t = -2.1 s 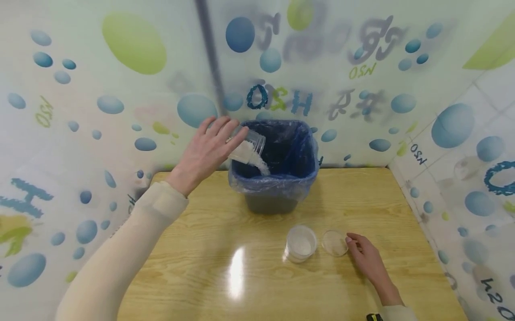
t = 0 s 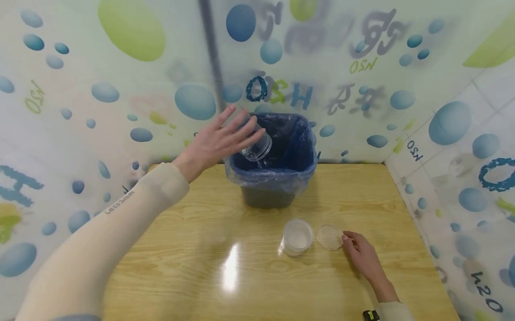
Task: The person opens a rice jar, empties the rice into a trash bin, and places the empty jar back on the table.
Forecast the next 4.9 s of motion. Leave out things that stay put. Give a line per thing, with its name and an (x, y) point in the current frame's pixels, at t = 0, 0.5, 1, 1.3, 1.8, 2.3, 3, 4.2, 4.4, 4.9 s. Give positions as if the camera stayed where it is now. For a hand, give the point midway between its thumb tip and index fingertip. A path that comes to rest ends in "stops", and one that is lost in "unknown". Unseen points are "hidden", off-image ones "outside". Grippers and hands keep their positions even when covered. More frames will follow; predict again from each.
clear plastic jar: (251, 138) (254, 139) (252, 137) (239, 129) (206, 139) (181, 187) (206, 238) stops
left hand: (243, 135) (245, 132) (242, 128) (228, 121) (202, 139) (183, 191) (203, 237) (218, 249) (232, 252) (238, 253)
right hand: (340, 234) (341, 235) (340, 235) (343, 233) (343, 233) (342, 232) (342, 232) (321, 225) (299, 229) (282, 230)

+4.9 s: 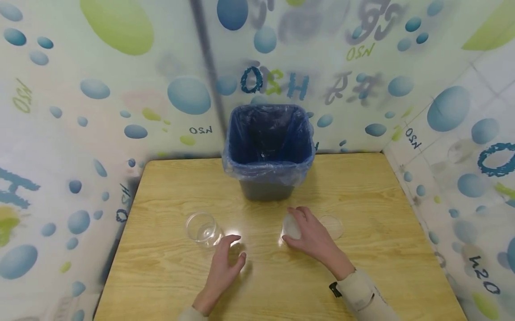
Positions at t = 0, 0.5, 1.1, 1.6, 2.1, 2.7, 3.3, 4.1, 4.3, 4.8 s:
clear plastic jar: (295, 229) (287, 231) (280, 230) (278, 232) (275, 227) (274, 230) (273, 231) (273, 232) (273, 232) (273, 226)
clear round plastic lid: (297, 224) (298, 223) (292, 224) (289, 226) (284, 221) (282, 224) (283, 227) (285, 229) (285, 229) (283, 220)
left hand: (238, 246) (251, 237) (271, 232) (273, 232) (269, 229) (270, 228) (272, 230) (274, 231) (274, 231) (269, 226)
right hand: (281, 223) (284, 219) (277, 218) (274, 221) (286, 210) (268, 216) (269, 222) (270, 226) (270, 226) (270, 214)

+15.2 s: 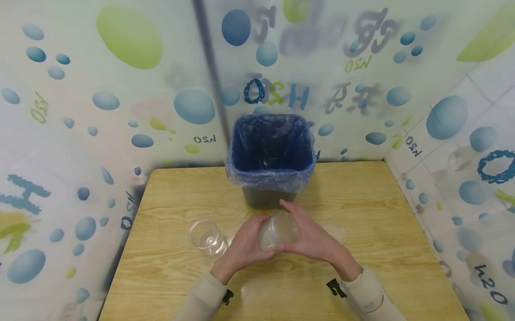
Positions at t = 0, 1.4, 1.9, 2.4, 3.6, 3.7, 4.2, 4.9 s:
clear plastic jar: (274, 233) (272, 234) (271, 232) (268, 231) (262, 231) (262, 230) (244, 221) (213, 174)
clear round plastic lid: (285, 228) (283, 229) (298, 220) (313, 227) (297, 238) stops
left hand: (269, 234) (269, 236) (267, 235) (264, 235) (258, 234) (258, 235) (242, 225) (209, 178)
right hand: (274, 224) (274, 227) (289, 218) (309, 224) (294, 236) (294, 237) (305, 224) (309, 216)

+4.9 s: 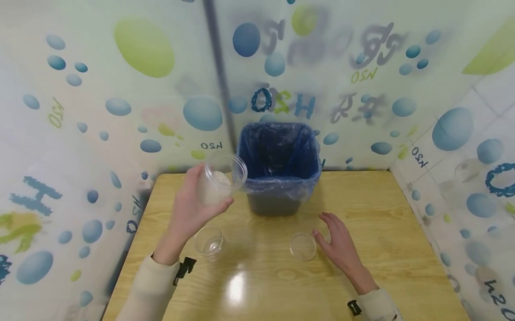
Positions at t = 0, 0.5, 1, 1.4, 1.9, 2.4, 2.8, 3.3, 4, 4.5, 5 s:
clear plastic jar: (220, 179) (227, 158) (232, 149) (236, 146) (236, 147) (238, 149) (237, 149) (238, 148) (242, 148) (243, 146) (245, 144)
left hand: (216, 184) (219, 160) (223, 151) (227, 147) (229, 145) (229, 147) (229, 147) (230, 147) (231, 141) (231, 141) (232, 133)

